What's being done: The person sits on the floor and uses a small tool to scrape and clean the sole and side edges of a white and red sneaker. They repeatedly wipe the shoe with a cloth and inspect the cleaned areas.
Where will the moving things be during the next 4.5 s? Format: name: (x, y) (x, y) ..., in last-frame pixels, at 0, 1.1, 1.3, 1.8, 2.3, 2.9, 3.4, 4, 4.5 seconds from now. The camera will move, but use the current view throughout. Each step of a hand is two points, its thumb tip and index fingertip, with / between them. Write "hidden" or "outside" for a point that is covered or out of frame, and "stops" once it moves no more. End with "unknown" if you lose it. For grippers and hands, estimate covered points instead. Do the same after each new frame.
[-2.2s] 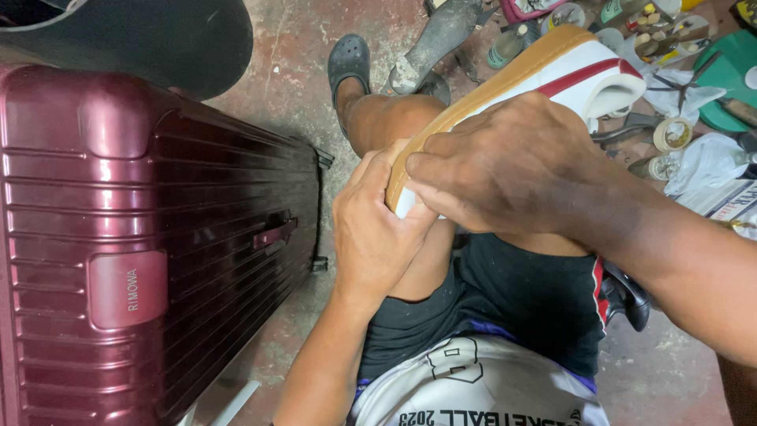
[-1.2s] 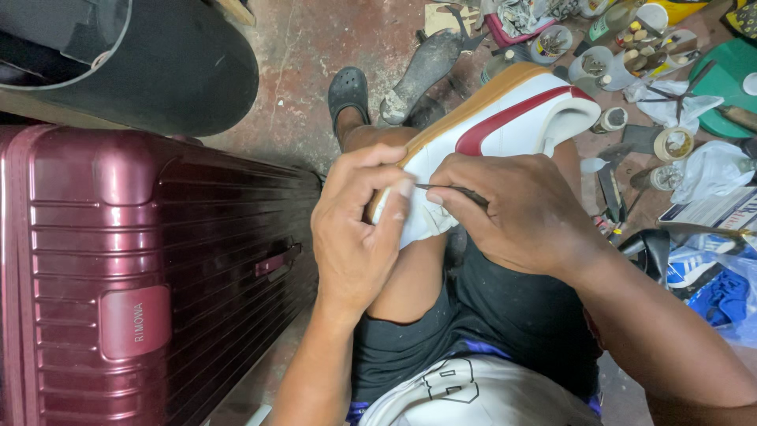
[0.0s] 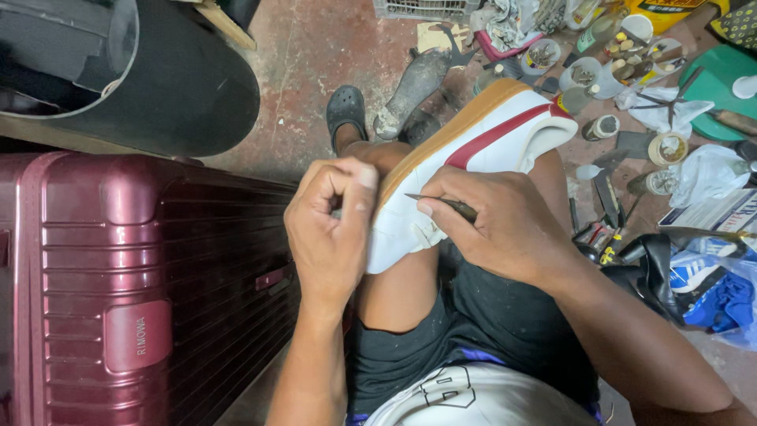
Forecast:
white sneaker with red swoosh and gum sole: (467, 160) (463, 146) (464, 143) (462, 139) (464, 136) (462, 139) (456, 157) (439, 131) (442, 151)
small thin metal scraping tool: (447, 205) (417, 168) (412, 168) (410, 167) (410, 167) (399, 184) (560, 170) hidden hidden
left hand: (367, 172)/(365, 180) (401, 188)/(394, 159) (402, 188)/(391, 155) (402, 185)/(391, 154) (402, 184)/(391, 153) (402, 187)/(391, 149) (381, 186)/(384, 157) (376, 135)/(374, 124) (415, 130)/(407, 126)
right hand: (422, 208)/(423, 195) (440, 183)/(433, 166) (431, 198)/(424, 172) (429, 189)/(428, 181) (435, 191)/(429, 180) (426, 201)/(416, 183) (576, 198)/(565, 173) (679, 216)/(664, 240) (597, 213)/(592, 218)

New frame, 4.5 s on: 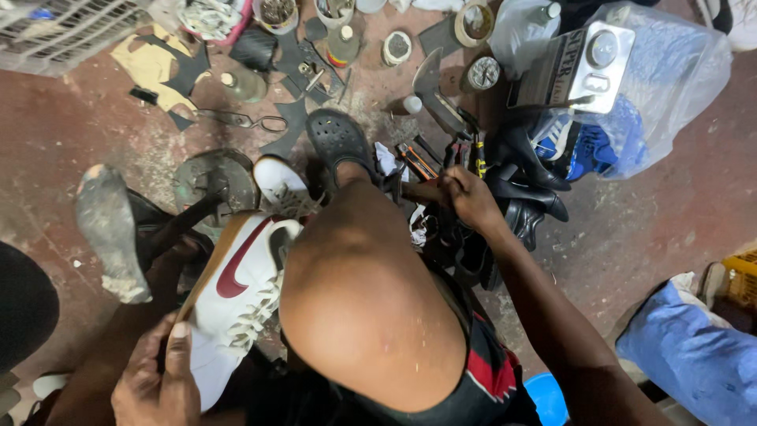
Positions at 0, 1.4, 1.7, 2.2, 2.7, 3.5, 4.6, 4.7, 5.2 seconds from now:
white sneaker with red swoosh and gum sole: (237, 302) (283, 197) (278, 186) (284, 181) stops
white cloth strip: (389, 163) hidden (368, 161) (347, 172) (347, 164) (347, 161) (323, 135) (344, 160) (343, 165)
small clear glass bottle: (245, 85) (245, 85) (245, 85) (245, 85) (245, 85) (245, 85) (245, 85) (245, 85) (249, 108)
small cream bottle cap: (227, 79) (227, 79) (227, 79) (227, 79) (227, 79) (227, 79) (227, 79) (239, 98) (235, 103)
left hand: (181, 325)/(175, 313) (237, 194)/(243, 200) (245, 196)/(238, 192) (340, 160)/(341, 153) (341, 163)/(333, 154) (338, 156)/(330, 146) (253, 114)/(240, 95) (252, 115)/(239, 96) (253, 112)/(240, 105)
right hand: (445, 178)/(446, 183) (395, 173)/(400, 167) (371, 165)/(376, 165) (337, 161)/(335, 156) (345, 153)/(343, 154) (349, 154)/(343, 153) (319, 146)/(305, 110) (294, 135)/(275, 88) (275, 128)/(252, 101)

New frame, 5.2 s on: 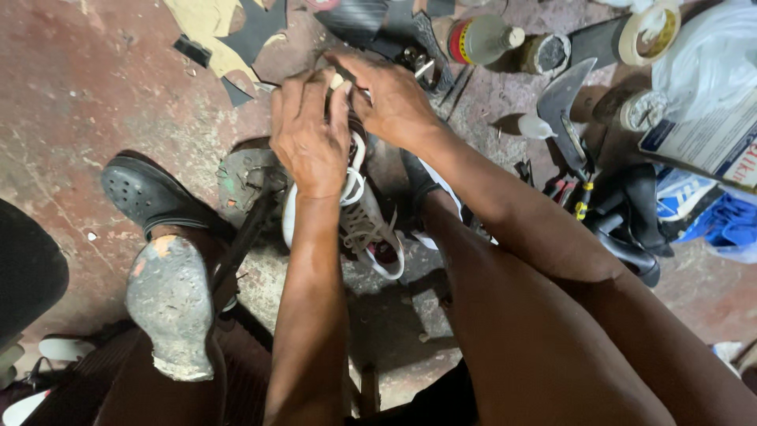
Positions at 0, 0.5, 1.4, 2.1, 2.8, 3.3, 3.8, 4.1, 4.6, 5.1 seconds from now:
white cloth strip: (438, 180) (436, 178) (447, 182) (444, 162) (451, 168) (452, 167) (454, 153) (473, 156) (497, 161) (497, 155)
small clear glass bottle: (336, 71) (332, 74) (342, 77) (342, 77) (342, 77) (342, 77) (363, 73) (422, 118) (452, 122) (445, 127)
small cream bottle cap: (336, 82) (326, 85) hidden (297, 81) stops
left hand: (345, 86)/(331, 72) (342, 84)/(323, 74) (285, 113)/(274, 105) (423, 145)/(422, 140) (424, 140)/(428, 142) (354, 116)/(310, 57) (377, 102)/(349, 47) (416, 145)/(414, 83) (429, 154)/(434, 99) (433, 165)/(424, 116)
right hand: (355, 97)/(336, 53) (355, 94)/(334, 50) (429, 155)/(425, 151) (433, 160)/(429, 143) (443, 144)/(442, 133) (441, 134)/(439, 128) (439, 119)/(438, 108) (461, 123)/(463, 114) (494, 108)/(494, 100) (492, 116)/(487, 108)

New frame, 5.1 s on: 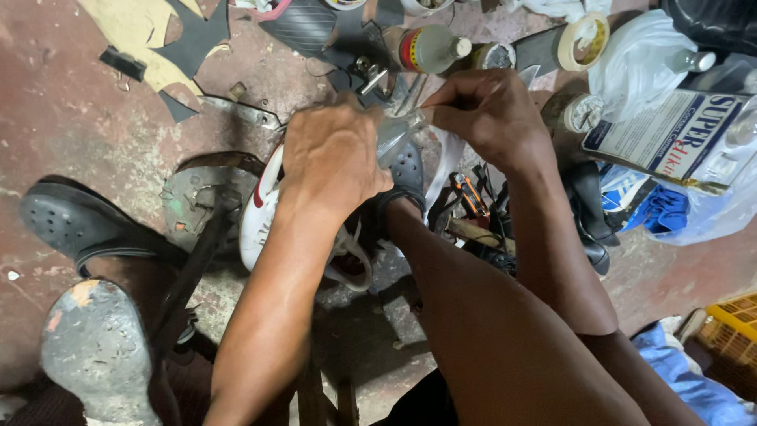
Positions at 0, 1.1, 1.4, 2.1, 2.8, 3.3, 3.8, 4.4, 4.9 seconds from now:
white sneaker with red swoosh and gum sole: (263, 207) (263, 207) (263, 207) (263, 207) (267, 221) outside outside outside outside
white cloth strip: (447, 156) (449, 167) (448, 166) (450, 174) (543, 229) (606, 316) outside outside outside
small clear glass bottle: (393, 133) (242, 77) (233, 55) (199, 37) stops
left hand: (385, 172)/(371, 123) (279, 91)/(219, 36) (268, 75)/(209, 20) (250, 127)/(232, 127) (267, 218)/(253, 197) outside outside outside outside
right hand: (438, 118)/(432, 111) (447, 131)/(447, 127) (442, 145)/(441, 139) (446, 156)/(442, 149) (551, 222)/(544, 220) (659, 287)/(653, 270) outside outside outside

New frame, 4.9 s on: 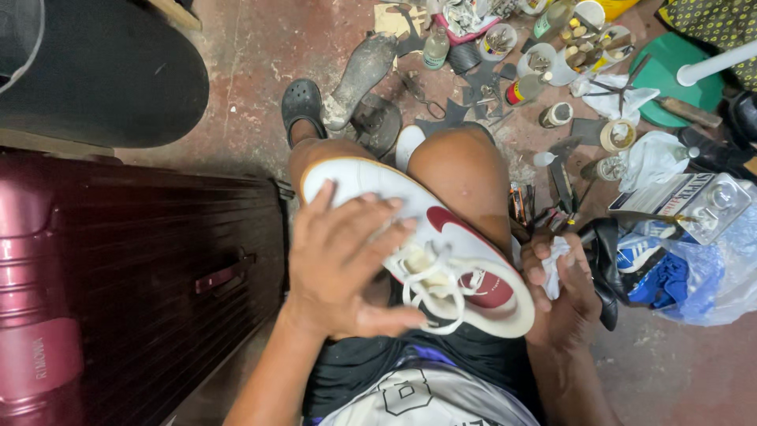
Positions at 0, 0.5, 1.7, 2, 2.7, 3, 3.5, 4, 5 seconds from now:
white sneaker with red swoosh and gum sole: (423, 248) (424, 250) (425, 256) (426, 253) (421, 257) (421, 259) (425, 257) (427, 257) (439, 256)
white cloth strip: (554, 264) (544, 282) (427, 188) (413, 226) (410, 231) (413, 231) (414, 229) (418, 215) (427, 187)
left hand: (429, 306)/(407, 220) (405, 284)/(435, 231) (407, 263)/(425, 233) (409, 260)/(429, 233) (408, 258)/(427, 231) (409, 262)/(428, 233) (411, 265)/(430, 233) (409, 268)/(433, 232) (421, 265)/(443, 236)
right hand: (571, 261)/(559, 254) (555, 274)/(542, 272) (415, 196)/(416, 179) (405, 185)/(406, 174) (392, 182)/(388, 173) (401, 192)/(399, 179) (398, 190)/(392, 175) (387, 184)/(389, 175) (431, 193)/(423, 180)

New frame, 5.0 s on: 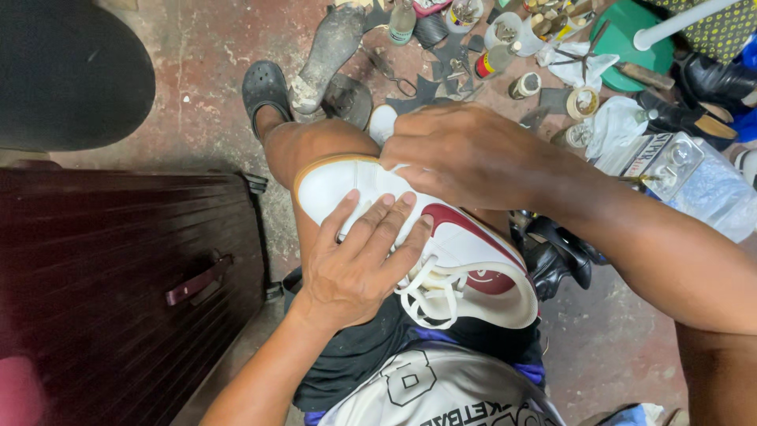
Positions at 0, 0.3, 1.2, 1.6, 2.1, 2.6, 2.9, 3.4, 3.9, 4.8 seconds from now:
white sneaker with red swoosh and gum sole: (420, 239) (418, 237) (419, 240) (418, 241) (413, 237) (414, 241) (413, 241) (415, 240) (413, 238) (387, 230)
white cloth strip: (399, 169) (412, 171) (454, 167) (425, 176) (410, 176) hidden hidden hidden hidden (483, 218)
left hand: (402, 251)/(421, 218) (402, 249)/(421, 218) (407, 247)/(419, 221) (405, 248)/(418, 219) (399, 250)/(418, 215) (397, 254)/(416, 217) (396, 253)/(415, 218) (398, 248)/(417, 218) (394, 245)/(414, 214) (392, 230)/(392, 218)
right hand: (404, 175)/(394, 163) (421, 180)/(410, 164) (442, 180)/(438, 165) (430, 180)/(428, 166) (419, 176)/(419, 165) (380, 169)/(380, 157) (399, 180)/(394, 164) (376, 177)/(373, 155) (426, 186)/(413, 174) (508, 227)/(504, 223)

